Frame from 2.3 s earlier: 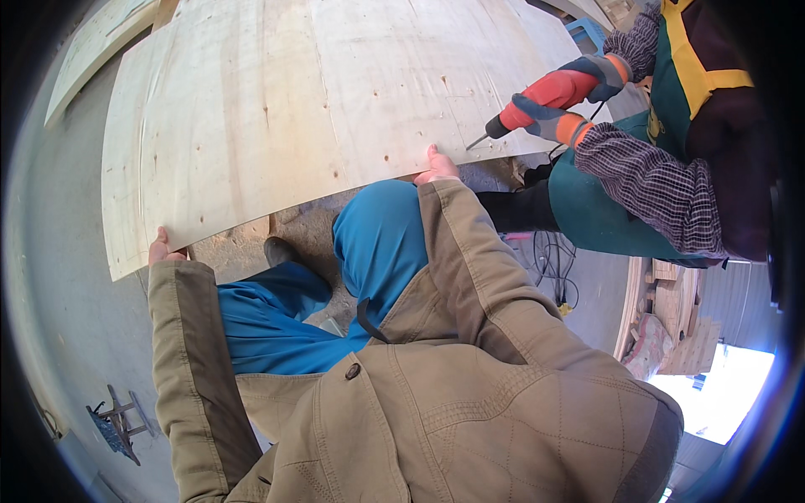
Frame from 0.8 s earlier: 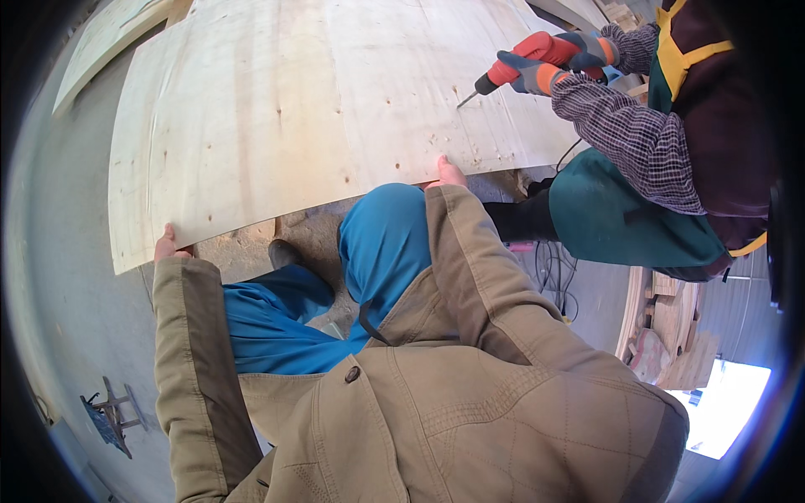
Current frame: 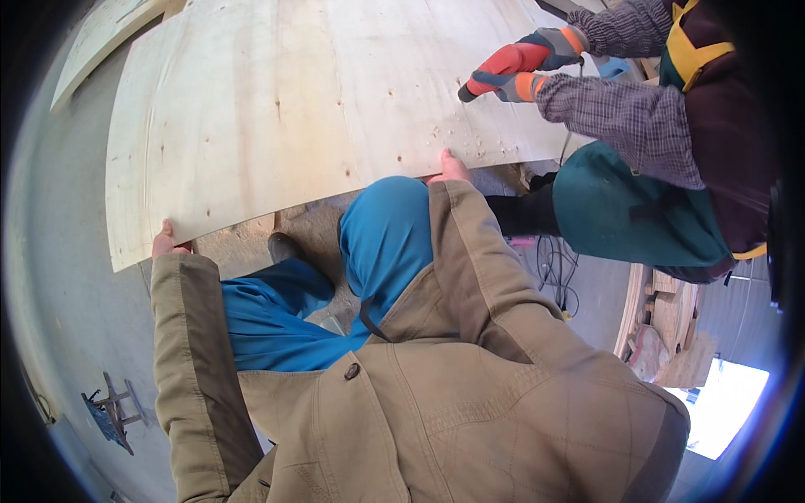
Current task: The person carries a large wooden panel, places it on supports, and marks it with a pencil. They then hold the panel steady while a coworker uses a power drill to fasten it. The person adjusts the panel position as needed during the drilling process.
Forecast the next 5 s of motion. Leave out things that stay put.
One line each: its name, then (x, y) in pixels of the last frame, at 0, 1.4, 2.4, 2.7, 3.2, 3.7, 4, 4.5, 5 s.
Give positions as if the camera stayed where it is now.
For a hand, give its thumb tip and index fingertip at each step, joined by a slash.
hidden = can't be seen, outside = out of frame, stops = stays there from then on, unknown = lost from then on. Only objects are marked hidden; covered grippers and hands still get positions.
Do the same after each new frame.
large plywood sheet: (346, 57) (346, 55) (350, 65) (334, 65) (339, 61) (344, 57) (341, 58) (336, 54) (305, 61)
left hand: (163, 220)/(174, 218) (164, 219)/(173, 217) (170, 218)/(181, 216) (169, 218)/(178, 216) (187, 201)/(197, 202) (178, 204)/(189, 200) (193, 220)/(206, 216) (204, 213)/(211, 208) (173, 226)/(180, 221)
right hand: (449, 148)/(439, 146) (448, 148)/(442, 146) (443, 148)/(430, 144) (444, 150)/(431, 147) (442, 150)/(425, 150) (480, 152)/(461, 160) (509, 157)/(494, 175) (514, 152)/(503, 148) (484, 149)/(471, 148)

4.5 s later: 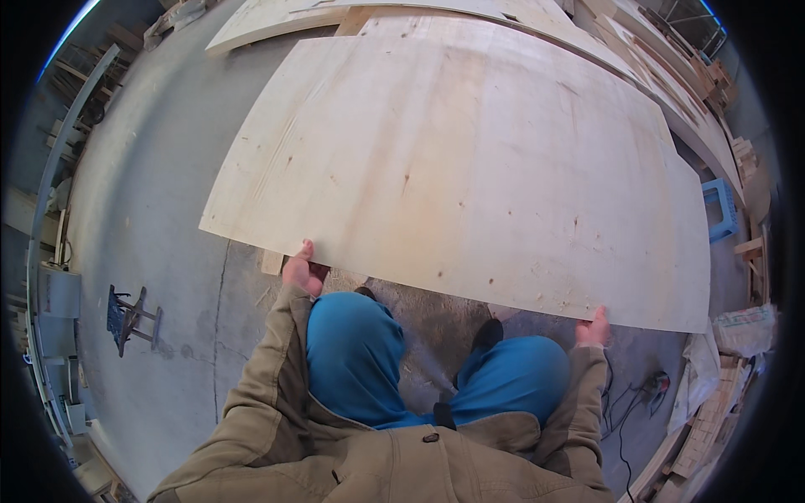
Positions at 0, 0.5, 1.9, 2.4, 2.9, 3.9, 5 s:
large plywood sheet: (481, 153) (450, 148) (452, 151) (457, 150) (475, 151) (493, 165) (455, 149)
left hand: (307, 241)/(316, 239) (275, 233)/(283, 232) (312, 229)/(322, 228) (312, 229)/(321, 228) (309, 229)/(320, 227) (298, 229)/(305, 226) (310, 228)/(318, 223)
right hand: (605, 306)/(596, 298) (579, 294)/(569, 289) (603, 283)/(592, 272) (602, 283)/(588, 276) (597, 282)/(585, 280) (588, 283)/(580, 286) (599, 280)/(590, 274)

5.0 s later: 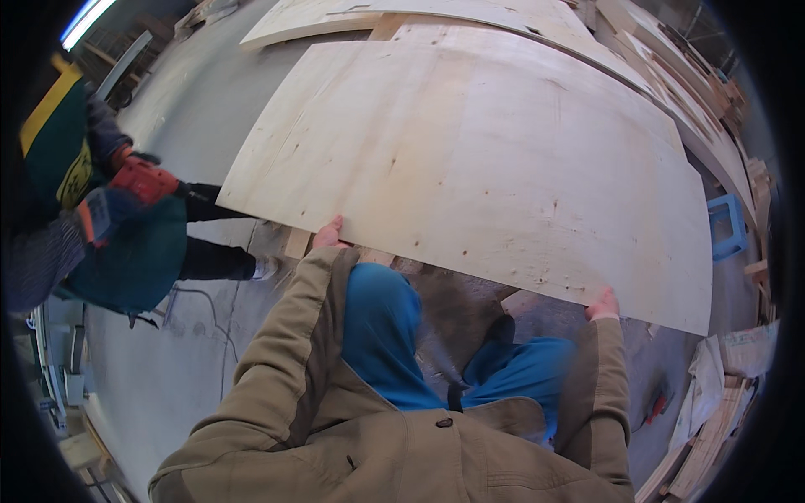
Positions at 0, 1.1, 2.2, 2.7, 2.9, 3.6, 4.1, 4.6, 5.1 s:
large plywood sheet: (475, 148) (462, 150) stops

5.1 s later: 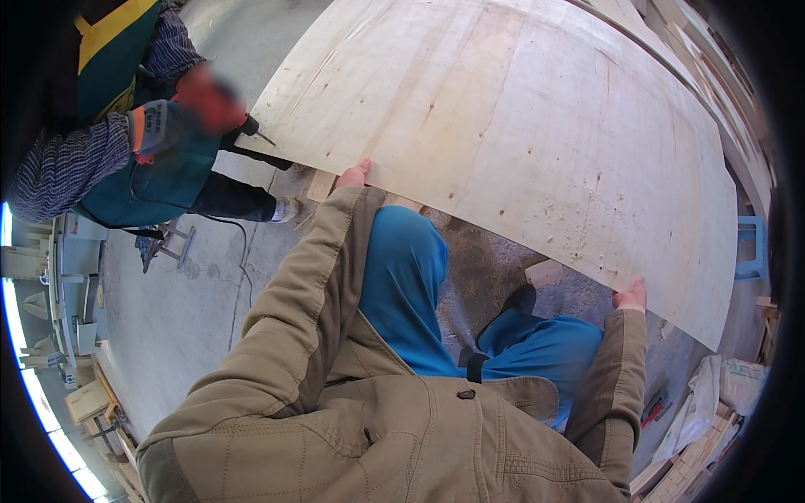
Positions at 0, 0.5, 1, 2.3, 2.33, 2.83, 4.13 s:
left hand: (361, 155)/(370, 159) (363, 163)/(367, 162) (359, 159)/(367, 157) (323, 146)/(329, 150) stops

